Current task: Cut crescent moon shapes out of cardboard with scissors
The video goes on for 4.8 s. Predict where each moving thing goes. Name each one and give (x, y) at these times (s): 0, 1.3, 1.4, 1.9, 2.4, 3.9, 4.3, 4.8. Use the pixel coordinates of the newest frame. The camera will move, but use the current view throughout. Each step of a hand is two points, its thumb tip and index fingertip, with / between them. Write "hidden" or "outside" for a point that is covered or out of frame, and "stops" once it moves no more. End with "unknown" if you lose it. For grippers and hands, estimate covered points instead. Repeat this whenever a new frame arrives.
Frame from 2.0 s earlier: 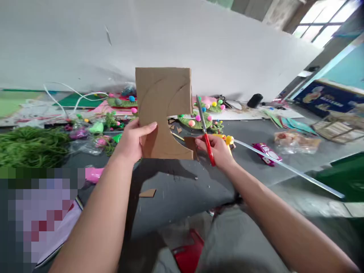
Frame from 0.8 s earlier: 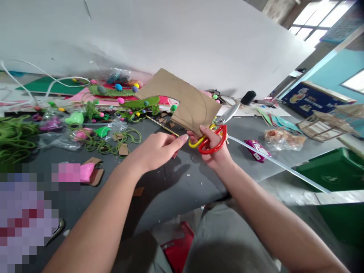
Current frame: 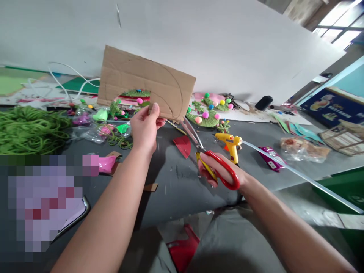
large cardboard sheet with drawn crescent: (149, 80) (175, 92) (176, 91) (176, 90) (176, 87) (182, 89) (185, 92) (187, 90)
scissors with red and yellow handles: (202, 151) (200, 146) (200, 146) (203, 146) (202, 146) (205, 146) stops
left hand: (161, 101)/(160, 110) (180, 109)/(178, 118) (183, 111)/(180, 120) (185, 112)/(180, 123) (182, 108)/(176, 121) (186, 114)/(178, 129) (188, 116)/(181, 131) (189, 117)/(183, 132)
right hand: (198, 152)/(203, 173) (192, 149)/(200, 169) (190, 148)/(200, 167) (191, 148)/(204, 163) (192, 152)/(206, 165) (196, 150)/(212, 164) stops

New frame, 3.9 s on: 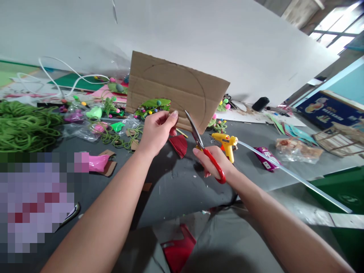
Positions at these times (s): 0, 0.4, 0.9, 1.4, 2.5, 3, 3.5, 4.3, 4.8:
large cardboard sheet with drawn crescent: (177, 87) (181, 91) (183, 89) (181, 88) (164, 94) (165, 93) (167, 93) (162, 95) (154, 86)
scissors with red and yellow handles: (201, 146) (203, 145) (203, 145) (203, 145) (200, 151) (202, 151) (203, 151) (216, 137) (199, 144)
left hand: (181, 113)/(173, 128) (184, 116)/(176, 131) (185, 116)/(178, 131) (186, 111)/(179, 124) (177, 107)/(164, 126) (177, 106)/(167, 125) (178, 105)/(169, 124) (171, 105)/(167, 119) (169, 101)/(164, 115)
right hand: (192, 150)/(207, 164) (192, 149)/(208, 164) (192, 150)/(208, 163) (192, 149)/(208, 167) (190, 155)/(207, 171) (193, 153)/(212, 167) (192, 155)/(211, 170) (209, 135)/(204, 154) (190, 149)/(201, 162)

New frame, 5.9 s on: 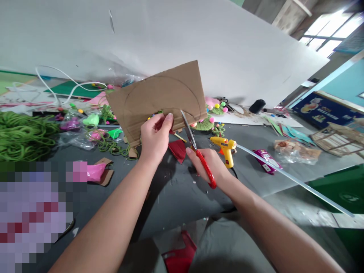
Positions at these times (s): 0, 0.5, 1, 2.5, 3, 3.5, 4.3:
large cardboard sheet with drawn crescent: (159, 99) (159, 97) (160, 98) (156, 106) (161, 108) (159, 106) (157, 109)
left hand: (174, 114)/(169, 128) (174, 113)/(172, 122) (174, 114)/(173, 121) (171, 119)/(167, 127) (172, 120)/(169, 128) stops
right hand: (185, 149)/(200, 167) (182, 152)/(196, 168) (181, 154)/(199, 168) (186, 159)/(200, 177) (185, 157)/(198, 176) (183, 152)/(195, 174) (181, 154)/(196, 175)

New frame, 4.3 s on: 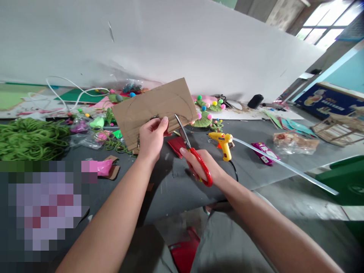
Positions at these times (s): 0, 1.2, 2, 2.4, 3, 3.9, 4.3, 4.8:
large cardboard sheet with drawn crescent: (155, 108) (152, 101) (183, 116) (179, 120) (159, 109) (159, 91) (141, 85) (145, 91)
scissors with red and yellow handles: (189, 147) (192, 151) (182, 156) (182, 156) (182, 156) (176, 154) (185, 145) (190, 149)
left hand: (171, 117)/(169, 124) (164, 115)/(160, 122) (187, 129)/(179, 139) (190, 126)/(185, 137) (169, 113)/(165, 124) (171, 118)/(167, 119) (160, 112)/(155, 113) (157, 112)/(153, 114)
right hand: (180, 148)/(195, 167) (190, 158)/(199, 163) (195, 131)/(191, 132) (189, 133)/(188, 132) (192, 139)/(188, 131) (185, 169)/(189, 165) (196, 161)/(195, 155) (186, 160)/(197, 160)

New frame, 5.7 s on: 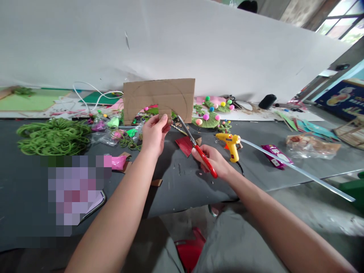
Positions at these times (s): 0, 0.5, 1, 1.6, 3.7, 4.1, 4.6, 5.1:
large cardboard sheet with drawn crescent: (159, 96) (161, 96) (162, 96) (163, 97) (171, 97) stops
left hand: (170, 115)/(166, 116) (171, 116)/(168, 116) (171, 116)/(168, 119) (173, 117)/(171, 118) (180, 121)/(174, 128) (180, 120)/(174, 127) (181, 119)/(176, 125) (182, 120)/(179, 125)
right hand: (189, 152)/(198, 157) (188, 151)/(198, 157) (187, 152)/(197, 157) (188, 153)/(202, 160) (188, 153)/(202, 163) stops

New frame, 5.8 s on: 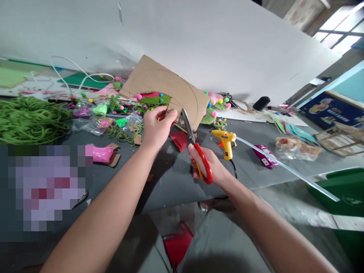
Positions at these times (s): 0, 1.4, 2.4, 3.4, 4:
large cardboard sheet with drawn crescent: (168, 86) (168, 78) (169, 86) (166, 85) (169, 89)
left hand: (179, 112)/(176, 115) (177, 115)/(168, 123) (177, 117)/(165, 125) (176, 115)/(168, 124) (178, 116)/(169, 125)
right hand: (186, 146)/(195, 161) (190, 147)/(195, 167) (190, 145)/(198, 168) (191, 147)/(199, 170) (192, 147)/(195, 166)

